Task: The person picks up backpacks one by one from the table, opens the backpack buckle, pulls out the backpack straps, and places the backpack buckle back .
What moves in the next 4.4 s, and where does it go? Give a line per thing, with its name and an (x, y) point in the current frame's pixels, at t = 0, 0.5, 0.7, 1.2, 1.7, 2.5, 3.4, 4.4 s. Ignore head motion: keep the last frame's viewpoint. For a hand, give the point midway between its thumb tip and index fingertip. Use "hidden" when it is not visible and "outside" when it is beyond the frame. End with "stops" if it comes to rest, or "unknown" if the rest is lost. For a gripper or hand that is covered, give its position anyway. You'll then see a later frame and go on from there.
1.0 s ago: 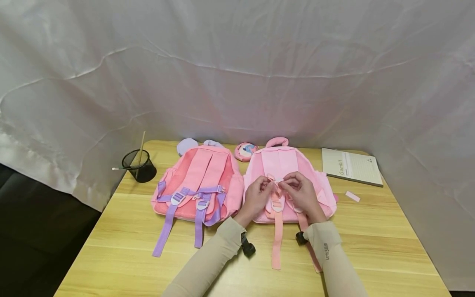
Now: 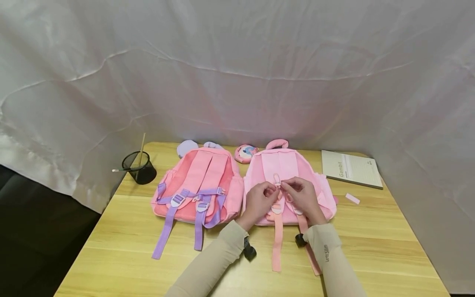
peach-pink chest strap with buckle: (279, 185) (279, 185) (281, 185) (281, 185) (282, 185) (285, 185) (296, 184) (298, 188)
right hand: (283, 183) (284, 183) (285, 183) (285, 183) (287, 182) (290, 179) (307, 173) (311, 179)

